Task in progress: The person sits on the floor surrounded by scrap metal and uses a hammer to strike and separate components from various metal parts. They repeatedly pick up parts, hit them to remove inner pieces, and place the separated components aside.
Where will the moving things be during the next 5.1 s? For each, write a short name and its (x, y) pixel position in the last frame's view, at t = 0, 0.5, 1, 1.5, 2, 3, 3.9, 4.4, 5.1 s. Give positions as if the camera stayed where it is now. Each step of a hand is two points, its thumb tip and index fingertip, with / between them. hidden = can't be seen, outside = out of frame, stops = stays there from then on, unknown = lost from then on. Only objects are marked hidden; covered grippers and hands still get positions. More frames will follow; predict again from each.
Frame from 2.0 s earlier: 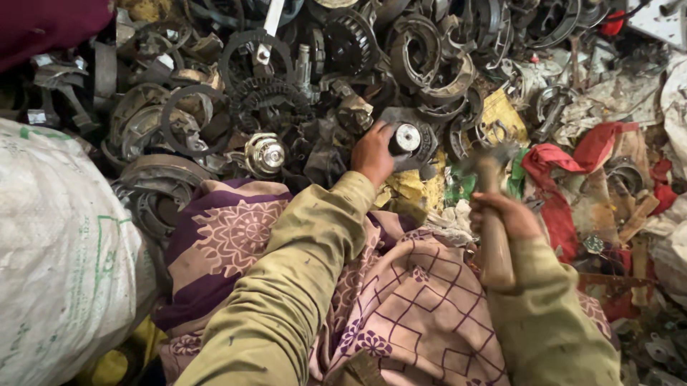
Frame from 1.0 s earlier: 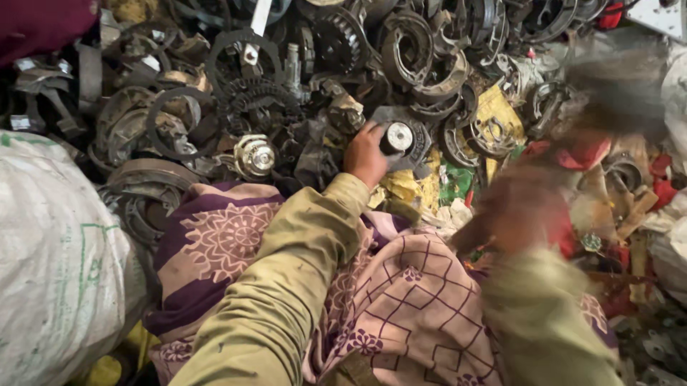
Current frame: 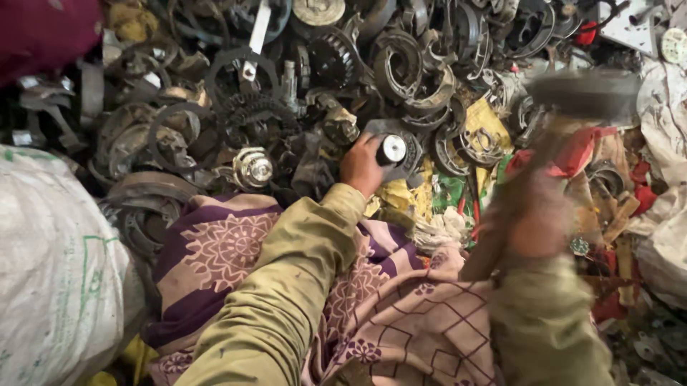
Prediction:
hammer with wooden handle: (537, 172) (431, 177) (411, 189) (559, 177) (586, 166) (419, 182) (451, 181) (439, 205) (438, 224)
small cylindrical metal housing: (391, 150) (388, 143) (377, 154) (385, 150) (387, 148) (387, 149) (383, 140) (401, 142) (417, 154)
left hand: (392, 164)/(384, 137) (393, 161)/(381, 136) (380, 159)/(378, 140) (390, 168)/(377, 140) (392, 165)/(380, 138) (384, 158)/(385, 133) (397, 147)/(383, 135) (379, 127)/(394, 130) (411, 150)/(417, 149)
right hand: (531, 181)/(513, 195) (435, 184)/(433, 202) (405, 185)/(413, 204) (433, 183)/(437, 197) (601, 196)/(574, 185) (418, 185)/(425, 198) (449, 174)/(441, 197) (431, 185)/(430, 202) (443, 173)/(430, 184)

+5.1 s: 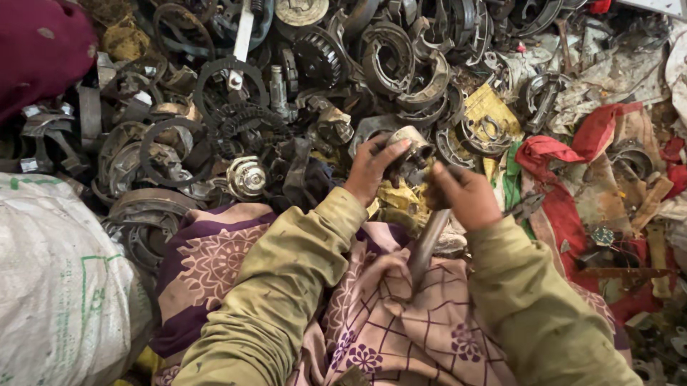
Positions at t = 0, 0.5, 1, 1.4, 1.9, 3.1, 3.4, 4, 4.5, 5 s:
hammer with wooden handle: (437, 220) (435, 223) (432, 227) (432, 232) (429, 234) (428, 235) (427, 235) (436, 222) (437, 224) (433, 228)
small cylindrical metal housing: (409, 148) (419, 161) (419, 165) (417, 173) (412, 171) (413, 168) (415, 172) (394, 159) (398, 164) (401, 160)
left hand: (401, 145)/(410, 143) (421, 160)/(425, 152) (423, 157)/(443, 146) (430, 166)/(433, 161) (417, 147)/(430, 162) (411, 142)/(432, 161) (423, 156)/(437, 164) (379, 129)/(418, 148) (384, 132)/(419, 152) (384, 130)/(416, 145)
right hand: (438, 166)/(427, 178) (426, 183)/(424, 189) (429, 186)/(423, 191) (415, 195)/(413, 196) (426, 185)/(412, 187) (429, 180)/(407, 190) (423, 190)/(415, 202) (450, 159)/(435, 168) (444, 162)/(435, 166) (418, 180)/(422, 172)

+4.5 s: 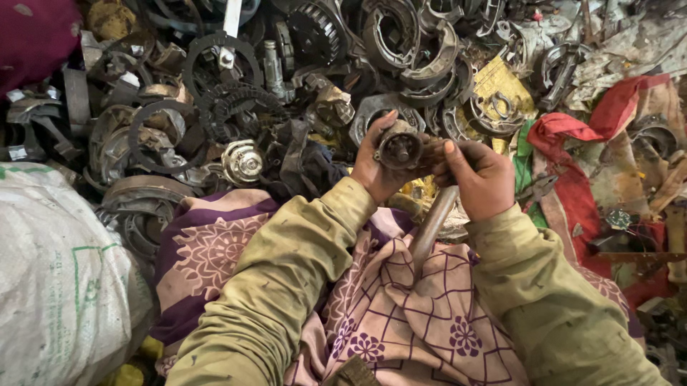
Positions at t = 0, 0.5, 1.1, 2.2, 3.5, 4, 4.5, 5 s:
hammer with wooden handle: (440, 211) (436, 215) (433, 219) (443, 203) (438, 186) (450, 196) (446, 201) (491, 143)
small cylindrical metal housing: (400, 148) (404, 144) (421, 152) (401, 129) (385, 134) stops
left hand: (386, 114)/(423, 135) (386, 111)/(419, 127) (411, 132)/(427, 138) (407, 148)/(403, 106) (295, 187)/(299, 164) (274, 149)/(289, 147) (289, 153)/(303, 149) (280, 152)/(292, 149)
right hand: (449, 146)/(439, 150) (421, 165)/(425, 156) (422, 168)/(432, 164) (451, 142)/(450, 139) (412, 185)/(440, 182) (453, 175)/(437, 170) (437, 179)/(433, 181) (453, 173)/(487, 162)

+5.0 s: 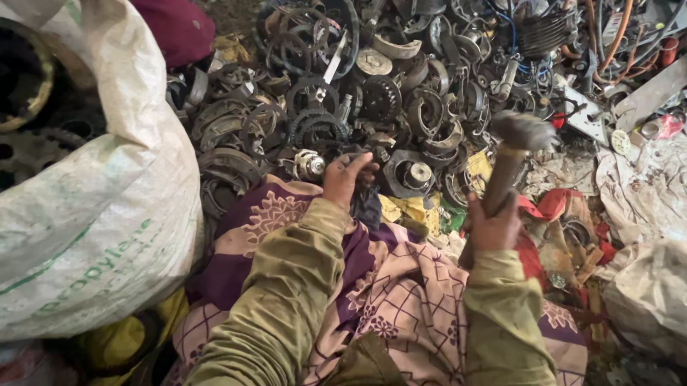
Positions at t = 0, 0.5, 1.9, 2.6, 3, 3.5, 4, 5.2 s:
hammer with wooden handle: (500, 182) (444, 196) (660, 217) (463, 180) outside (433, 175) (678, 221) (491, 205)
left hand: (365, 154)/(370, 157) (369, 156)/(371, 161) (371, 156)/(373, 160) (366, 155)/(371, 159) (373, 153)/(376, 158) (368, 151)/(372, 155) (367, 153)/(371, 159) (411, 185)/(423, 163)
right hand: (473, 199)/(495, 197) (428, 214)/(446, 219) (560, 204)/(555, 213) (445, 199)/(444, 211) (519, 204)/(520, 213) (424, 200)/(434, 209) outside/(641, 215) (416, 248)/(423, 239)

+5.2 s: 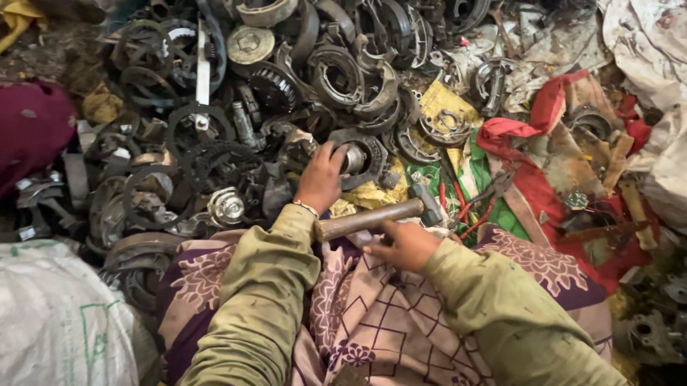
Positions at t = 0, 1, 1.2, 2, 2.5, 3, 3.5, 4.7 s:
hammer with wooden handle: (386, 216) (334, 251) stops
small cylindrical metal housing: (350, 159) (274, 239) (283, 243) (303, 252) (305, 253) (302, 250) (311, 264) (295, 258)
left hand: (344, 172)/(345, 143) (291, 196)/(310, 197) (300, 202)/(316, 192) (343, 216)/(342, 222) (332, 214)/(341, 219) (339, 210)/(342, 214) (335, 217)/(351, 217) (314, 203)/(342, 212)
right hand: (367, 249)/(378, 228) (353, 241)/(354, 214) (346, 256)/(352, 207) (344, 258)/(362, 239) (350, 238)/(365, 236) (357, 227)/(365, 239) (343, 255)/(347, 218) (372, 215)/(361, 204)

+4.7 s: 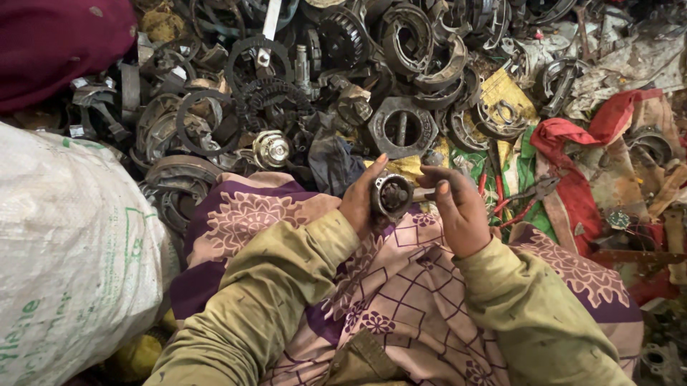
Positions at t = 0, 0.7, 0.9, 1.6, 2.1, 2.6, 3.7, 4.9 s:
small cylindrical metal housing: (392, 195) (404, 202) (390, 198) (392, 194) (391, 192) (397, 198) (406, 202) (398, 194)
left hand: (377, 159)/(402, 175) (384, 178)/(395, 187) (391, 175)/(387, 187) (398, 176)/(383, 177) (397, 174)/(384, 179) (403, 183)/(392, 176) (415, 186)/(399, 184) (389, 169)/(389, 180)
right hand: (440, 182)/(426, 170) (411, 200)/(413, 176) (433, 190)/(417, 180) (420, 197)/(414, 196) (418, 198)/(419, 192) (428, 188)/(411, 208) (430, 191)/(423, 222) (420, 190)/(419, 209)

